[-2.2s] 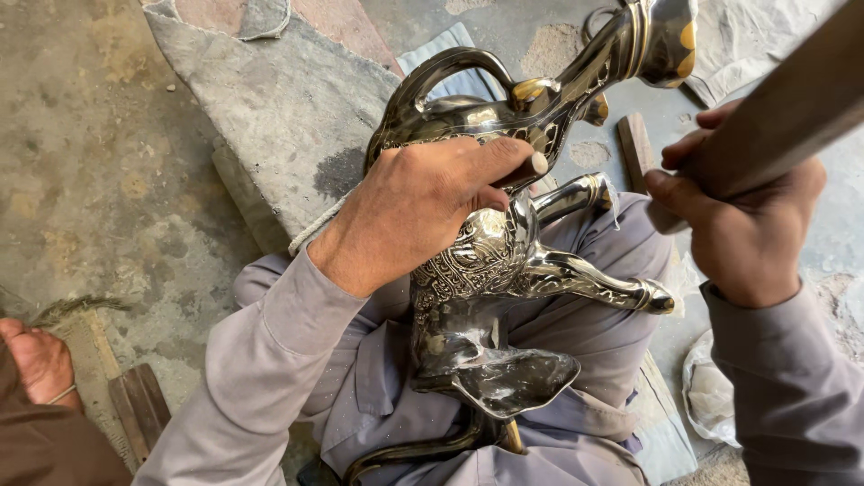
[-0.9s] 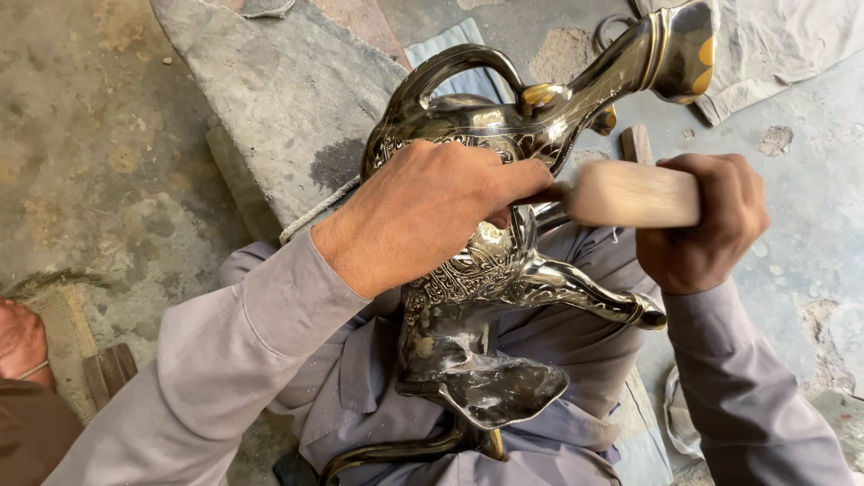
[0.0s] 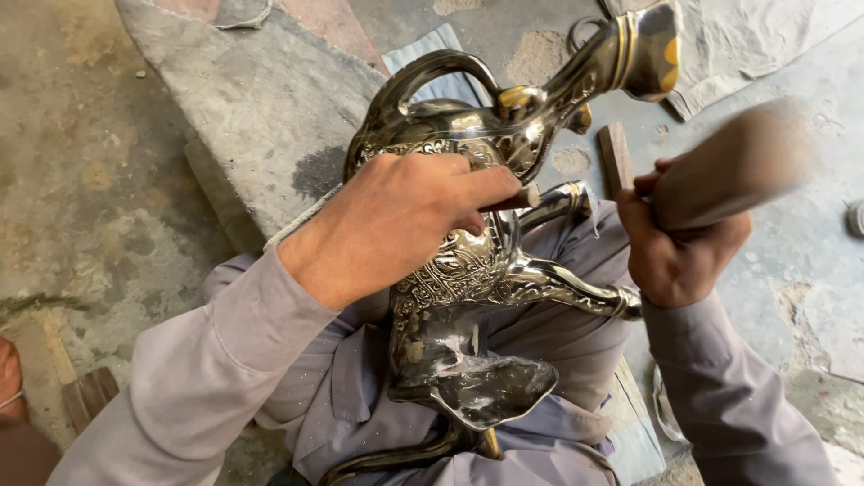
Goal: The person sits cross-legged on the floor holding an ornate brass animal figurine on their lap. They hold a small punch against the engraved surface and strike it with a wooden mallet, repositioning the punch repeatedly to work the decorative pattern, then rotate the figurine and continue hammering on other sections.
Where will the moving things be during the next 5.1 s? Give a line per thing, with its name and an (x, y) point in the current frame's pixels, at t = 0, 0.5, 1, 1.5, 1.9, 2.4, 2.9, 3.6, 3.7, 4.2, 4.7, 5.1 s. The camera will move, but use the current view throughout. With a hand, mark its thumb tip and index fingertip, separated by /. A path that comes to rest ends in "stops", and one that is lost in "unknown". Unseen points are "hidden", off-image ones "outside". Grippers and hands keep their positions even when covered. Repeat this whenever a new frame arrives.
wooden mallet stick: (715, 175) (687, 189) (620, 209) (649, 180) (684, 143) (700, 138) (700, 74) (629, 63) (600, 114) (551, 63) (565, 12) (466, 105)
small metal punch: (513, 200) (509, 202) (506, 207) (444, 177) (471, 188) (460, 185) (459, 171) (421, 165) (429, 168) (417, 166) (412, 173) (379, 183)
ornate brass elephant figurine: (455, 259) (451, 262) (446, 267) (432, 269) (448, 266) (443, 271) (421, 269) (418, 272) (420, 271) (414, 273) (414, 273) (407, 277)
left hand: (477, 202)/(510, 185) (474, 203)/(502, 186) (464, 208)/(494, 195) (445, 195)/(447, 151) (440, 198)/(465, 171) (437, 200)/(449, 173) (433, 185)/(452, 153) (425, 184)/(419, 149) (435, 188)/(425, 151) (416, 182)/(411, 155) (419, 196)/(409, 157) (399, 203)/(375, 160)
right hand: (635, 189)/(658, 166) (646, 205)/(659, 201) (637, 222)/(651, 198) (672, 222)/(681, 200) (653, 204)/(681, 165) (642, 202)/(670, 159) (645, 163)/(663, 133) (634, 154)/(634, 98) (619, 147)/(615, 88) (546, 150)/(547, 96) (541, 129)/(544, 79) (500, 123)/(493, 75)

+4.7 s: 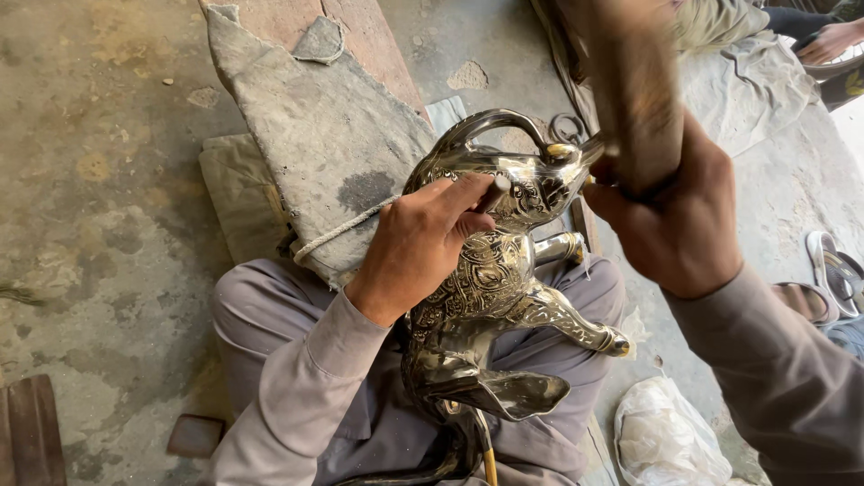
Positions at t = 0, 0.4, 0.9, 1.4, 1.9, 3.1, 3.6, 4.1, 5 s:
wooden mallet stick: (637, 101) (566, 146) (550, 117) (518, 135) (563, 180) (543, 196) (504, 221) (571, 226) (639, 298)
small metal punch: (493, 194) (472, 197) (460, 203) (456, 211) hidden hidden hidden hidden (601, 246)
ornate brass elephant figurine: (481, 275) (481, 275) (481, 275) (478, 276) (483, 278) (486, 288) (484, 293) (485, 290) (509, 284)
left hand: (493, 214)/(494, 181) (483, 215)/(474, 178) (475, 220)/(465, 195) (474, 226)/(463, 205) (462, 230)/(450, 225) (455, 251)/(440, 247) (454, 257)/(442, 257) (435, 245)/(421, 232) (580, 252)/(597, 236)
right hand: (606, 173)/(616, 139) (587, 162)/(594, 129) (579, 145)/(582, 121) (582, 154)/(586, 144) (562, 159)/(567, 143) (523, 190)/(534, 177) (516, 184)/(532, 178) (606, 209)/(634, 193) (589, 352)/(606, 341)

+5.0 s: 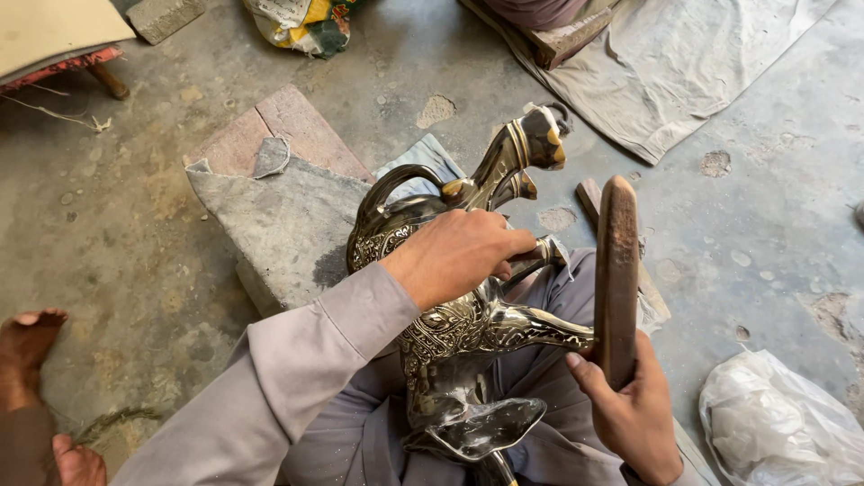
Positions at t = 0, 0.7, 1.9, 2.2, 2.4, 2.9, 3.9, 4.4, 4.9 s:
wooden mallet stick: (617, 286) (571, 300) (617, 306) (571, 297) (570, 289) (573, 273) (602, 243) (611, 227) (584, 238)
small metal punch: (527, 255) (533, 262) (532, 264) (526, 263) (525, 259) (521, 257) (507, 243) (503, 241) (500, 241)
left hand: (507, 268)/(519, 247) (513, 269)/(531, 251) (512, 272)/(531, 254) (511, 265)/(529, 252) (505, 266)/(520, 247) (503, 265)/(513, 251) (492, 253)/(498, 240) (489, 250)/(492, 241) (485, 253)/(489, 240)
right hand: (576, 360)/(597, 342) (548, 373)/(575, 343) (550, 372)/(578, 346) (551, 370)/(575, 339) (560, 364)/(589, 328) (562, 351)/(589, 316) (566, 325)/(590, 285) (574, 320)/(590, 286) (569, 317)/(589, 276)

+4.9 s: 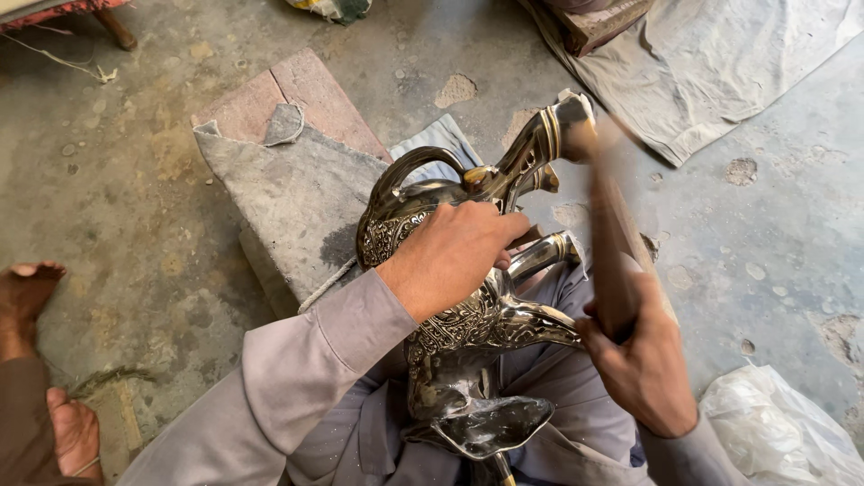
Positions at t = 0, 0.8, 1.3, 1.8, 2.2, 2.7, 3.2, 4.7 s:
wooden mallet stick: (610, 240) (601, 235) (631, 219) (600, 250) (644, 220) (649, 224) (592, 252) (577, 256)
small metal punch: (524, 238) (512, 234) (507, 235) (507, 242) (504, 243) (501, 246) (496, 254) (485, 266)
ornate brass elephant figurine: (455, 319) (452, 318) (451, 320) (446, 321) (444, 319) (443, 320) (440, 323) (431, 322)
left hand: (507, 249)/(513, 235) (504, 252)/(504, 231) (500, 253)/(504, 233) (499, 259)/(502, 236) (494, 265)/(497, 237) (489, 267)/(495, 240) (480, 268)/(493, 246) (461, 270)/(487, 253)
right hand: (585, 321)/(610, 280) (582, 313)/(606, 272) (579, 314)/(603, 271) (588, 326)/(612, 283) (582, 316)/(611, 279) (579, 325)/(607, 298) (570, 328)/(608, 288) (556, 334)/(596, 304)

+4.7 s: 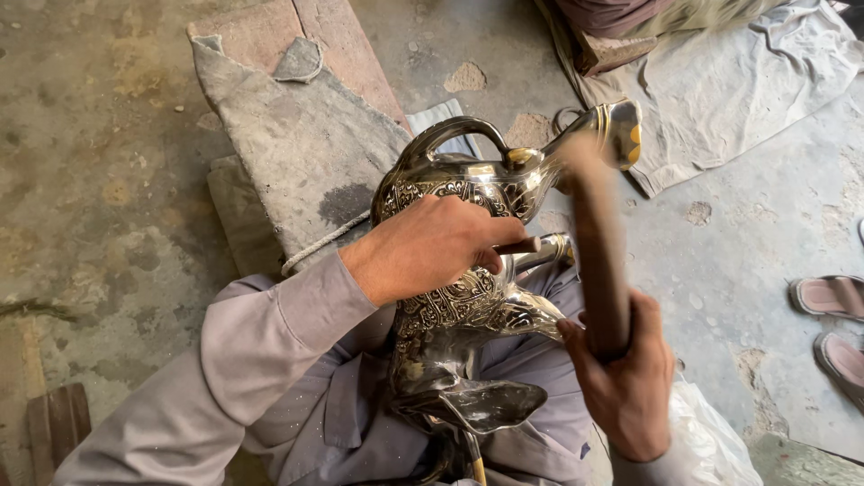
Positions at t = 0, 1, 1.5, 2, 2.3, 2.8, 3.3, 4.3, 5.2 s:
wooden mallet stick: (598, 254) (660, 286) (609, 296) (553, 291) (571, 277) (639, 265) (690, 220) (487, 263) (512, 262)
small metal punch: (517, 247) (514, 267) (511, 279) (499, 279) (496, 255) (490, 206) (402, 237) hidden hidden
ornate brass elephant figurine: (451, 294) (448, 302) (444, 306) (443, 306) (446, 300) (449, 287) (465, 283) (466, 307) (472, 316)
left hand: (492, 247)/(522, 235) (492, 261)/(517, 259) (488, 267)/(514, 269) (489, 268)/(511, 275) (486, 252)/(514, 250) (497, 236)/(497, 185) (434, 230)/(415, 230) (452, 268)/(443, 239) (469, 268)/(445, 224)
right hand: (564, 325)/(608, 302) (555, 325)/(594, 314) (550, 334)/(587, 317) (539, 337)/(587, 318) (552, 344)/(589, 324) (564, 339)/(598, 316) (599, 298)/(649, 287) (543, 220)/(554, 206) (551, 227)/(563, 212)

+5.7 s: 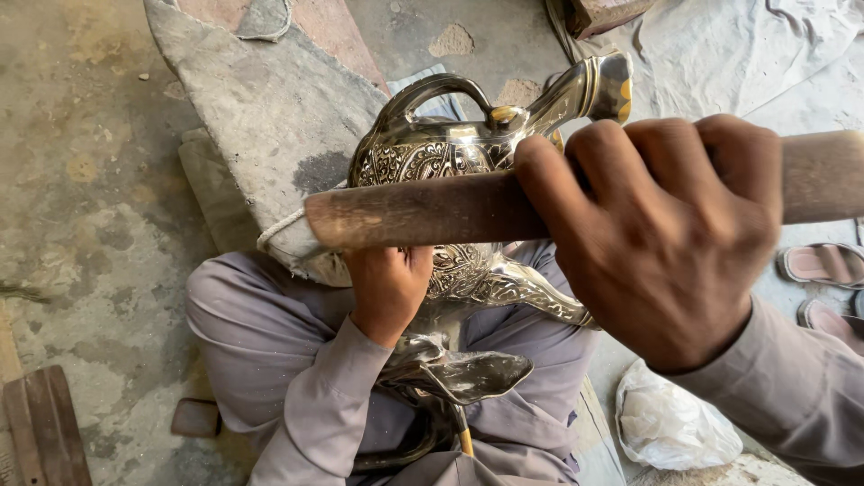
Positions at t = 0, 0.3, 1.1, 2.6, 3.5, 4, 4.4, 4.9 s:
wooden mallet stick: (553, 200) (476, 236) (525, 230) (511, 241) (574, 224) (519, 239) (543, 225) (581, 216)
ornate brass elephant figurine: (452, 267) (454, 291) (446, 292) (448, 298) (454, 280) (448, 302) (456, 282) (453, 262)
left hand: (426, 225)/(411, 196) (438, 241)/(419, 217) (441, 229)/(428, 207) (450, 234)/(451, 212) (455, 233)/(445, 218) (457, 231)/(451, 203) (457, 225)/(457, 205) (437, 206)/(418, 196)
right hand: (532, 156)/(528, 146) (530, 184)/(534, 160) (540, 204)/(540, 179) (557, 197)/(566, 180) (562, 192)/(572, 180) (548, 197)/(565, 173) (571, 204)/(577, 189) (631, 211)/(649, 192)

